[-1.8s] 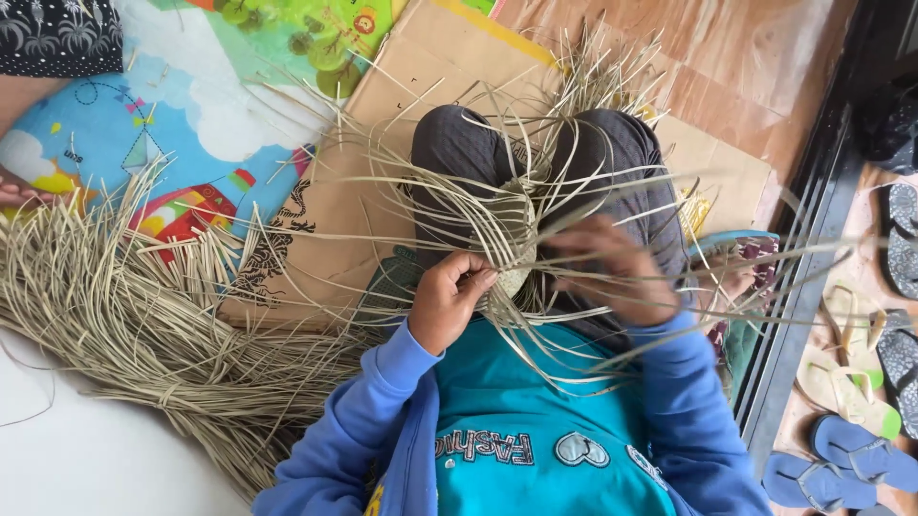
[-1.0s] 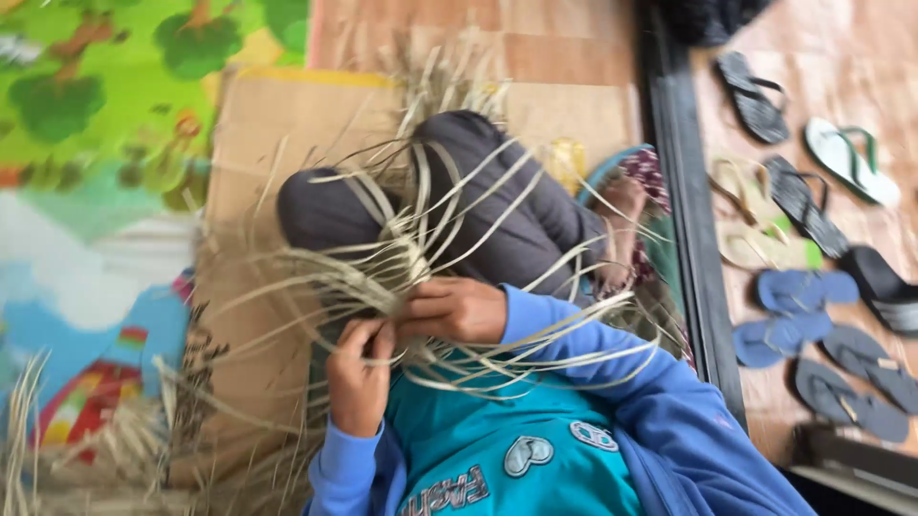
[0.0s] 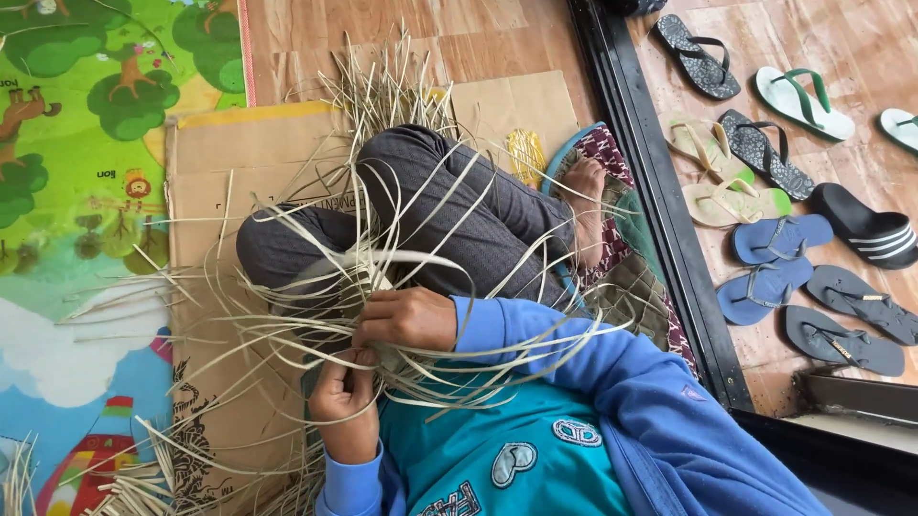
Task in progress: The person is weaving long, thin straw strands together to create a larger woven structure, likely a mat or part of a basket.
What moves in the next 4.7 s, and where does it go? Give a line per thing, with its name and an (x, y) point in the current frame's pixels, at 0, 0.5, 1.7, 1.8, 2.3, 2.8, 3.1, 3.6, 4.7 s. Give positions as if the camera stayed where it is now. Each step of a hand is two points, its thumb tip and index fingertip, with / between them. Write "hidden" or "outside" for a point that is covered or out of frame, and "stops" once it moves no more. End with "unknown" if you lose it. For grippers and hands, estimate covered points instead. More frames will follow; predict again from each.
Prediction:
partly woven straw basket with loose strands: (367, 304) (368, 300) (355, 319) (354, 317) (356, 314) (355, 317) (358, 316) (351, 313) (351, 315)
left hand: (368, 358)/(366, 352) (357, 356)/(353, 342) (360, 343)/(361, 341) (361, 345)/(361, 341) (350, 345)/(356, 349) (359, 343)/(361, 347) (352, 343)/(356, 339) (340, 335)/(352, 339) (308, 321)/(312, 336)
right hand: (374, 343)/(362, 337) (382, 353)/(377, 351) (372, 343)/(359, 338) (356, 333)/(349, 333) (380, 343)/(381, 335) (353, 339)/(348, 331) (359, 321)/(356, 318) (372, 343)/(375, 332) (617, 88)/(602, 72)

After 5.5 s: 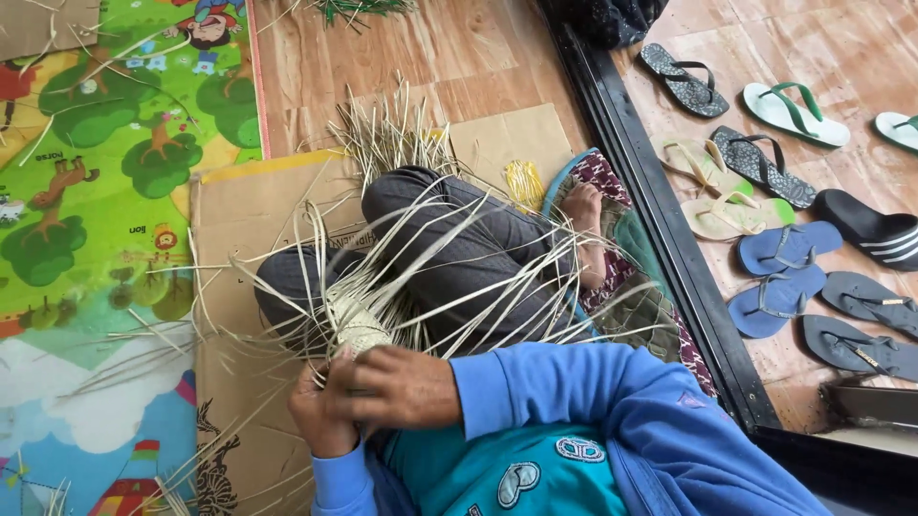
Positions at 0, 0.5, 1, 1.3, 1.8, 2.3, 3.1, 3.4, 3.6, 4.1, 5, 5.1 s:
partly woven straw basket with loose strands: (359, 333) (365, 349) (364, 338) (362, 343) (359, 339) (358, 336) (369, 342) (370, 335) (368, 339) (376, 348) (385, 345) (385, 345)
left hand: (342, 358)/(340, 359) (237, 341)/(257, 359) (333, 361)/(353, 389) (357, 356)/(359, 360) (365, 358)/(362, 357) (350, 341)/(361, 336) (337, 356)/(340, 365) (358, 359)/(356, 361) (353, 361)/(359, 364) (372, 373)/(378, 379) (378, 374)/(385, 378) (382, 372)/(388, 375)
right hand: (370, 427)/(340, 401) (388, 394)/(368, 353) (380, 386)/(360, 356) (374, 385)/(361, 365) (352, 418)/(353, 421) (365, 423)/(339, 352) (380, 375)/(354, 335) (376, 386)/(346, 349) (378, 375)/(359, 347) (399, 354)/(383, 358) (419, 368)/(391, 339) (400, 371)/(379, 352)

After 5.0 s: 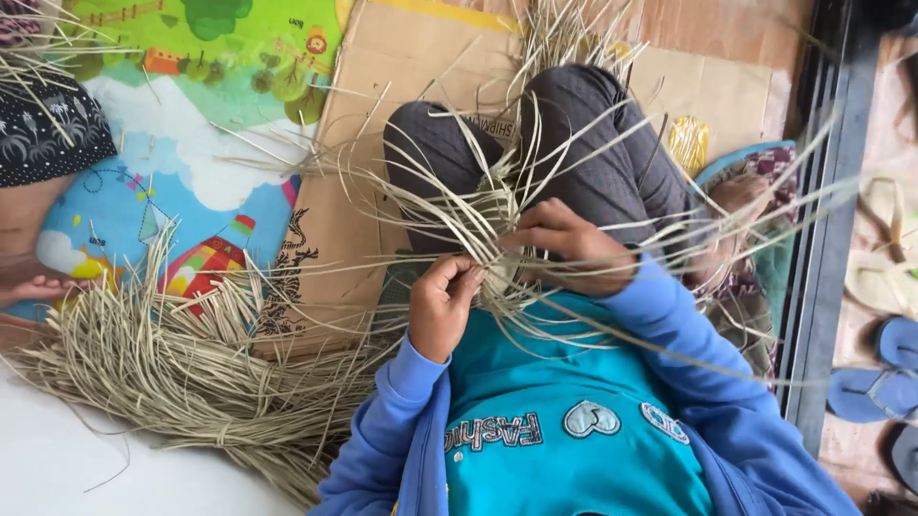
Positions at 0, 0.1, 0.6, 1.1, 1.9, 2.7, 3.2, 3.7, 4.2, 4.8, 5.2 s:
partly woven straw basket with loose strands: (498, 247) (499, 247) (511, 231) (508, 232) (502, 229) stops
left hand: (479, 270)/(482, 277) (484, 270)/(488, 276) (486, 277)/(492, 277) (481, 270)/(486, 271) (479, 260)/(482, 256) (480, 258)/(482, 259) (479, 261)/(484, 264) (473, 258)/(478, 256) (484, 258)/(484, 258) (480, 255)/(483, 252) (488, 263)/(491, 262)
right hand: (522, 283)/(508, 244) (504, 277)/(492, 250) (498, 269)/(493, 262) (505, 279)/(492, 275) (494, 254)/(489, 254) (488, 258)/(487, 252) (492, 241)/(482, 240) (498, 272)/(493, 264) (494, 238)/(491, 231) (513, 268)/(499, 260) (506, 242)/(499, 243)

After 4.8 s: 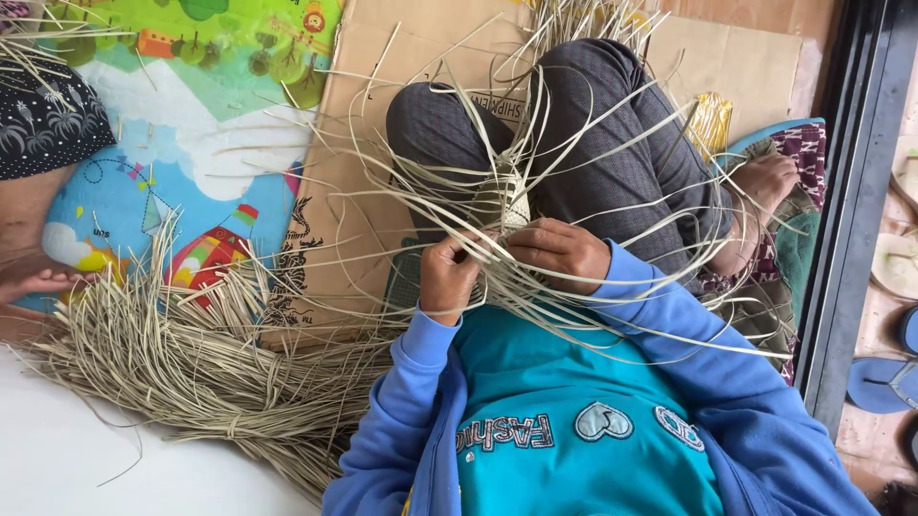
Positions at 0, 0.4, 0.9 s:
right hand: (520, 262)/(505, 253) (512, 234)/(505, 234) (511, 236)/(514, 232)

